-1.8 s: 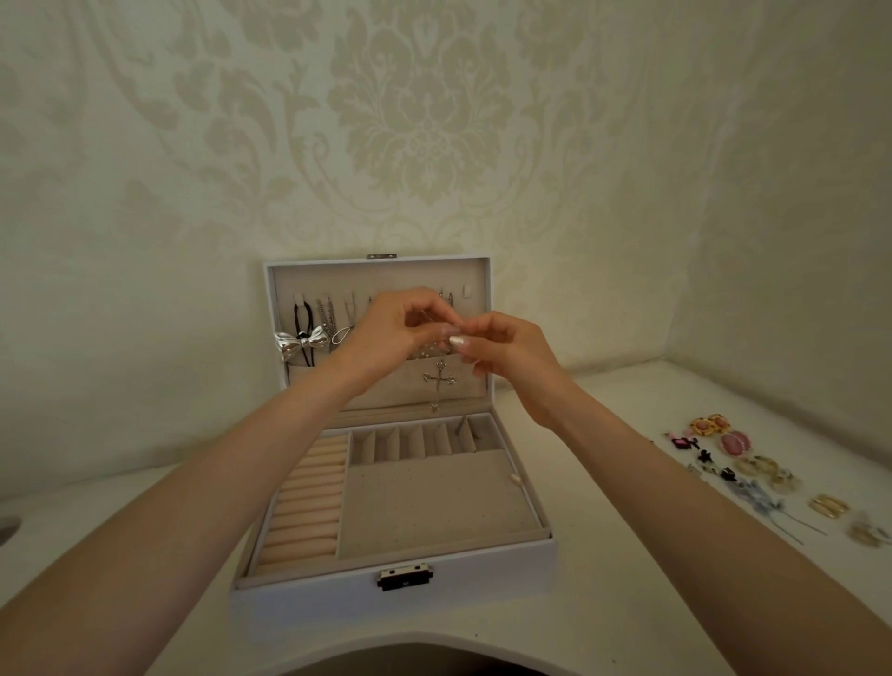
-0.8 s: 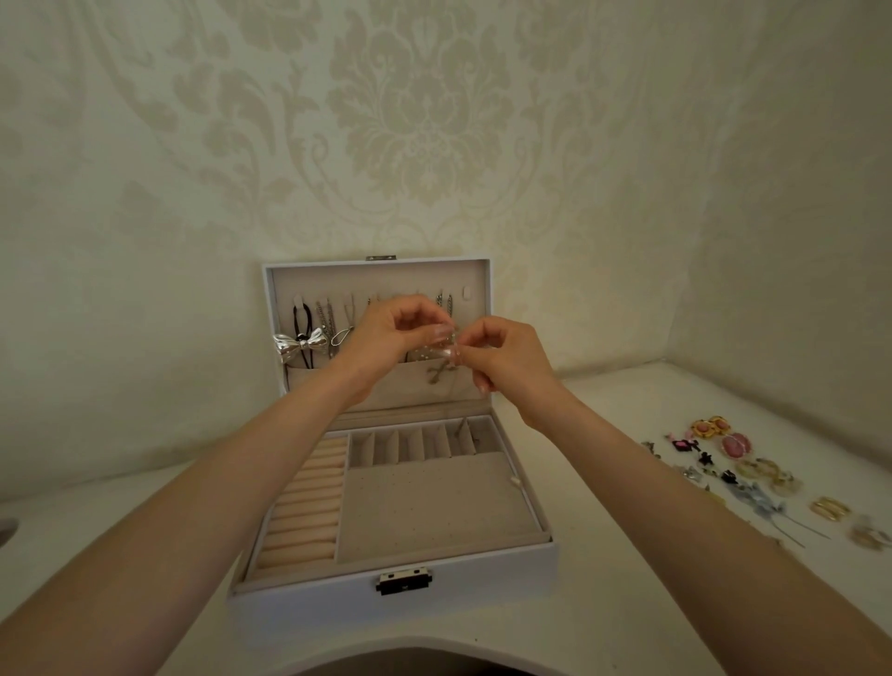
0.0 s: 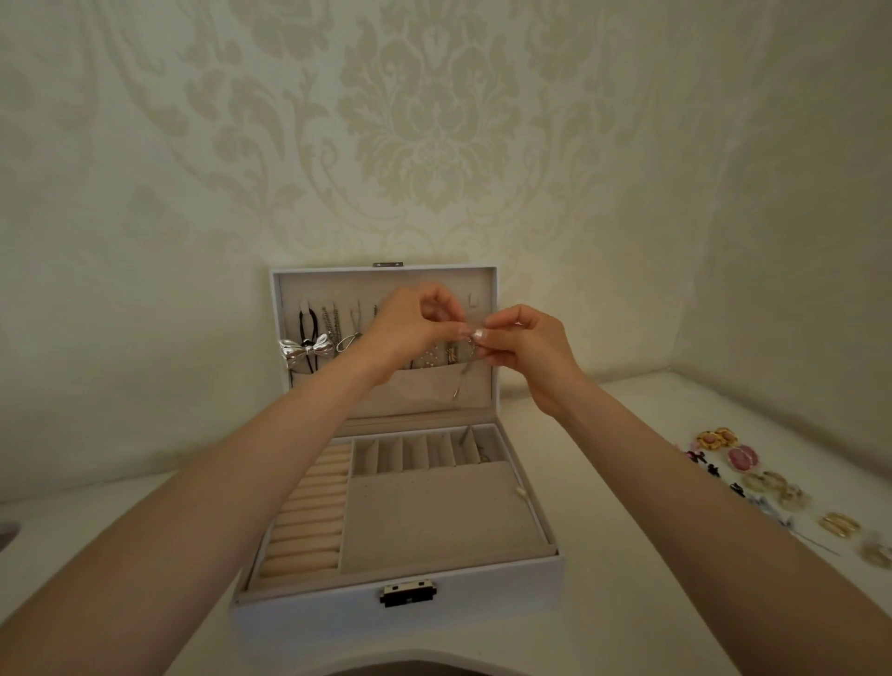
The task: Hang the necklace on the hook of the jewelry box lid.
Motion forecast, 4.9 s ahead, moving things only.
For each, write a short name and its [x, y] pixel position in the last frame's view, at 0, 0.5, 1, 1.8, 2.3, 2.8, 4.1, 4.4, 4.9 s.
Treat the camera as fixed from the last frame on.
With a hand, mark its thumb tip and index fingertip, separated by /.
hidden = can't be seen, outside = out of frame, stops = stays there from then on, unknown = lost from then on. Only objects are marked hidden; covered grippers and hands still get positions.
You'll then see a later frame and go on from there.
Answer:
silver cross pendant necklace: [470, 355] [475, 332] [479, 331] [474, 339] [470, 343] [470, 349] [472, 347] [473, 346] [518, 345]
left hand: [472, 332]/[463, 318] [455, 285]/[448, 276] [460, 289]/[455, 285] [461, 325]/[461, 323] [438, 363]/[448, 352] [433, 388]/[456, 366] [415, 399]/[443, 379] [415, 401]/[442, 380] [411, 387]/[435, 370]
right hand: [475, 340]/[485, 329] [487, 286]/[486, 294] [493, 282]/[496, 281] [491, 321]/[491, 322] [464, 398]/[497, 370] [479, 394]/[479, 396] [435, 303]/[439, 299] [423, 268]/[430, 263] [453, 352]/[441, 339]

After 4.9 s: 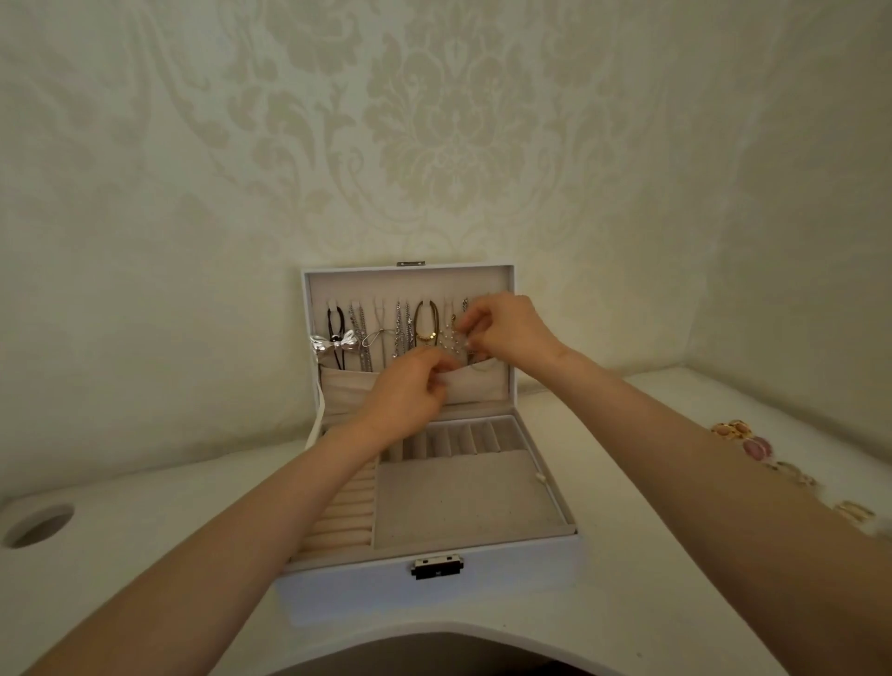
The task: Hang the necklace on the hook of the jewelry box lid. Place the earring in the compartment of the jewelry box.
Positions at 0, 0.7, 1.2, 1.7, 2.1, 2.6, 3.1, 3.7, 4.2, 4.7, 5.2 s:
silver cross pendant necklace: [540, 340] [605, 339] stops
white jewelry box: [422, 461] [422, 461] [423, 464] [424, 463] [516, 458] [547, 453] stops
pink round earring: [753, 449] [753, 449] [753, 449] [753, 449] [753, 449] [753, 449] [753, 449] [724, 403] [618, 385] [598, 431] [598, 434]
pink round earring: [764, 447] [764, 447] [764, 447] [764, 447] [764, 447] [764, 447] [764, 447] [731, 407] [634, 405] [606, 441] [608, 445]
left hand: [433, 380]/[455, 364] [439, 383]/[459, 369] [322, 411]/[286, 404] [321, 428]/[304, 443] [412, 417]/[396, 431] [457, 390]/[424, 398] [651, 387]/[637, 388] [697, 401]/[693, 382] [613, 390]/[612, 376] [590, 415]/[609, 420] [596, 425]/[610, 420]
right hand: [472, 347]/[460, 334] [471, 344]/[457, 337] [517, 420]/[524, 422] [525, 420]/[529, 428] [605, 420]/[616, 435] [677, 393]/[678, 406] [721, 426]/[737, 418] [702, 396]/[712, 388] [638, 408]/[637, 403] [608, 429]/[612, 429] [707, 406]/[697, 405]

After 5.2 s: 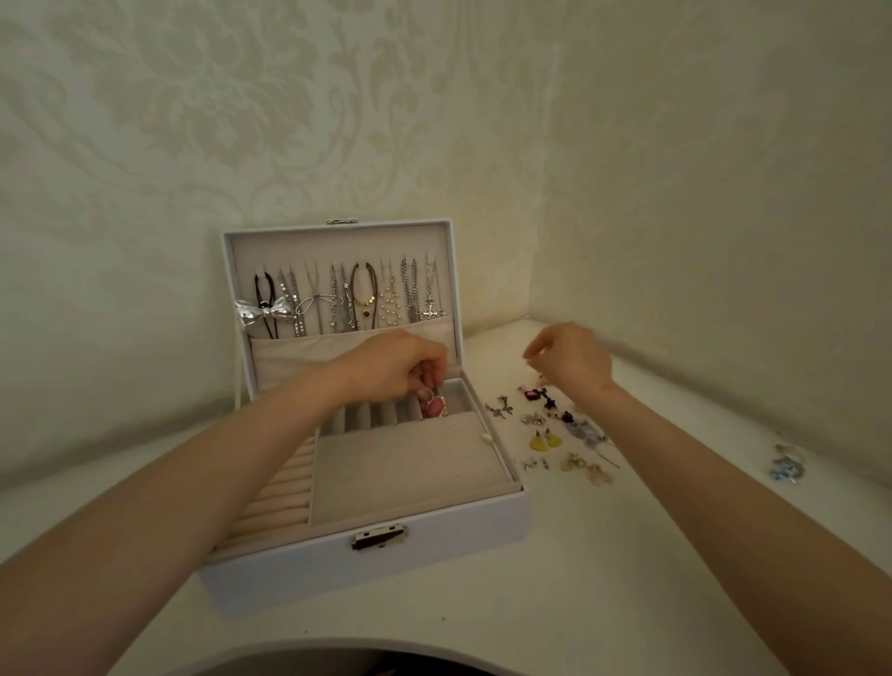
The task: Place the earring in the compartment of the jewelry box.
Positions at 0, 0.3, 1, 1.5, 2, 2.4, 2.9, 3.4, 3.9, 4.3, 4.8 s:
black and magenta earring: [532, 396] [532, 396] [532, 396] [531, 395] [491, 354] [402, 399] [409, 405] stops
black and magenta earring: [542, 393] [542, 393] [542, 393] [544, 395] [510, 360] [407, 403] [414, 412] stops
gold hoop earring: [584, 407] [584, 407] [584, 407] [584, 407] [584, 407] [584, 407] [584, 407] [584, 407] [584, 407] [579, 404] [425, 345]
gold hoop earring: [598, 404] [598, 404] [598, 404] [598, 404] [598, 404] [598, 404] [598, 404] [598, 404] [598, 404] [596, 402] [462, 368]
left hand: [428, 391]/[440, 383] [430, 372]/[441, 372] [495, 358]/[499, 349] [533, 388]/[523, 378] [482, 341]/[498, 330] [410, 380]/[412, 370] [419, 386]/[425, 380] [416, 387]/[429, 381] [553, 361]/[544, 353] [576, 401]/[571, 389] [431, 341]/[428, 328]
right hand: [531, 356]/[523, 356] [554, 393]/[549, 387] [545, 373]/[538, 368] [548, 384]/[541, 383] [504, 353]/[514, 350] [400, 395]/[400, 388] [416, 409]/[416, 399] [421, 403]/[420, 396] [592, 390]/[609, 379] [600, 399]/[608, 395] [459, 363]/[461, 355]

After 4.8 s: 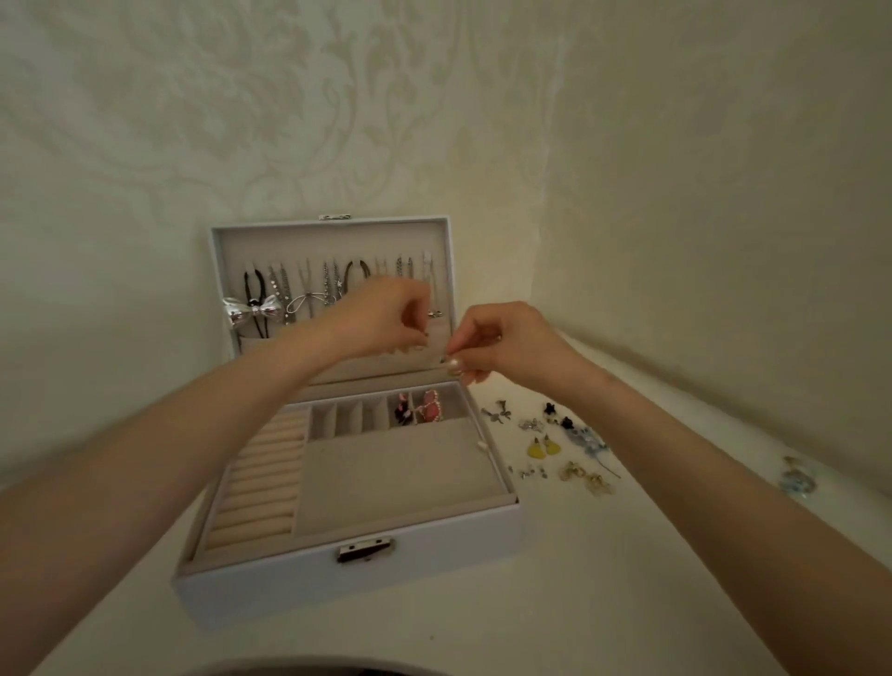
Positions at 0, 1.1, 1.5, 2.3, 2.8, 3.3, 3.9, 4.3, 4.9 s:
gold hoop earring: [420, 347] [390, 388] [380, 401] [379, 411] stops
gold hoop earring: [456, 372] [381, 419] stops
pale gold textured earring: [608, 423] [608, 423] [608, 423] [608, 423] [608, 423] [580, 394] [541, 354] [351, 375] [354, 388]
pale gold textured earring: [616, 418] [616, 418] [616, 418] [616, 418] [616, 418] [596, 397] [570, 369] [362, 392] [366, 422]
left hand: [426, 343]/[422, 330] [380, 392]/[393, 388] [384, 399]/[393, 380] [434, 377]/[438, 371] [621, 418]/[597, 398] [611, 408]/[601, 395] [551, 340]/[551, 328] [353, 363]/[352, 355] [363, 387]/[376, 385]
right hand: [454, 366]/[455, 358] [383, 410]/[370, 403] [413, 357]/[397, 355] [502, 361]/[484, 356] [631, 410]/[615, 404] [618, 420]/[618, 416] [567, 365]/[579, 358] [365, 388]/[355, 383] [369, 410]/[348, 407]

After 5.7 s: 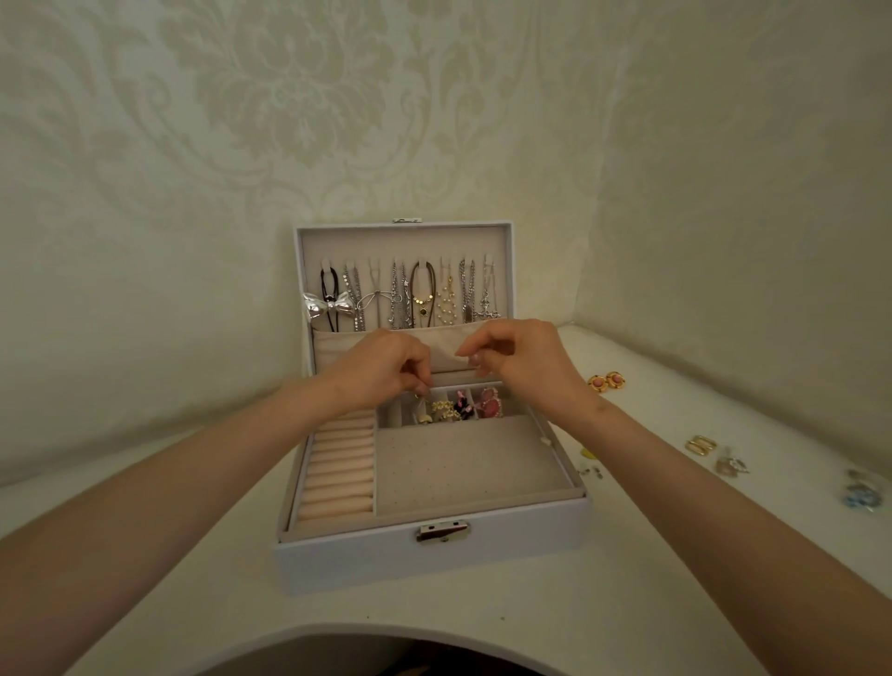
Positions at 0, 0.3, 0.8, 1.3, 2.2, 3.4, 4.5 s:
pale gold textured earring: [421, 399] [431, 379] [426, 391] [427, 392] [421, 395] [417, 402] hidden
left hand: [427, 392]/[427, 386] [432, 379]/[431, 368] [429, 388]/[424, 380] [421, 397]/[419, 392] [413, 386]/[410, 384] [397, 392]/[404, 392] [613, 402]/[606, 387]
right hand: [476, 355]/[459, 352] [438, 381]/[439, 363] [433, 386]/[430, 363] [435, 391]/[428, 375] [416, 387]/[421, 382] [415, 399]/[416, 394] [622, 394]/[620, 382]

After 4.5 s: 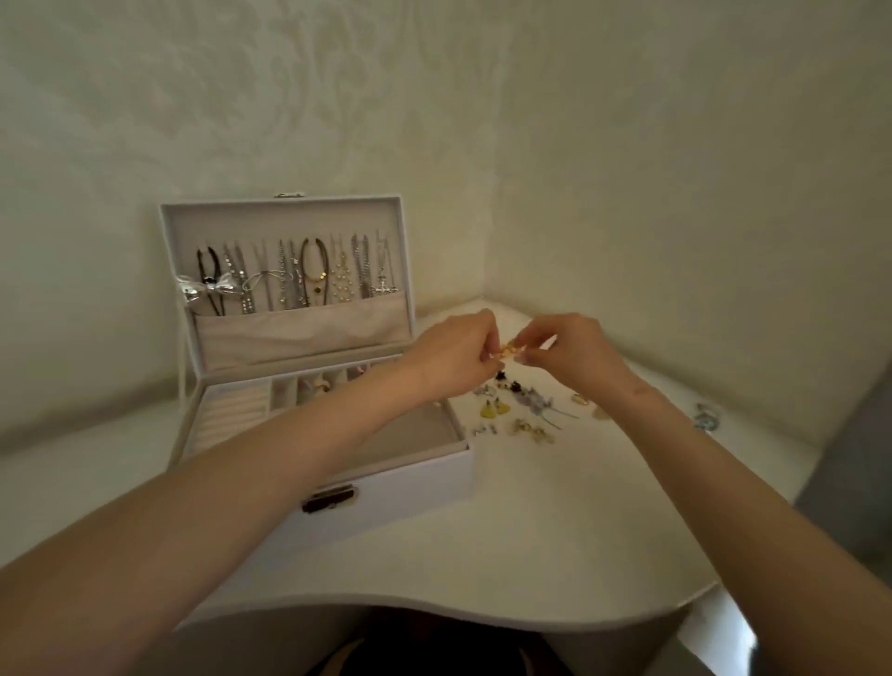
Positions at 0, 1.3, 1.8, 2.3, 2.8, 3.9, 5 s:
silver ring with blue stones: [705, 422] [663, 436] [504, 352] [262, 360] [229, 382] [216, 391] [207, 374]
silver ring: [705, 410] [682, 431] [519, 345] [274, 356] [244, 382] [235, 392] [232, 401]
left hand: [502, 363]/[495, 350] [675, 436]/[663, 425] [518, 344]/[511, 344] [278, 366]/[270, 361] [227, 363]/[222, 357] [236, 386]/[230, 379] [213, 390]/[219, 366]
right hand: [512, 356]/[511, 345] [683, 449]/[683, 431] [519, 353]/[522, 333] [283, 356]/[281, 346] [264, 377]/[244, 376] [239, 400]/[235, 380] [243, 394]/[236, 383]

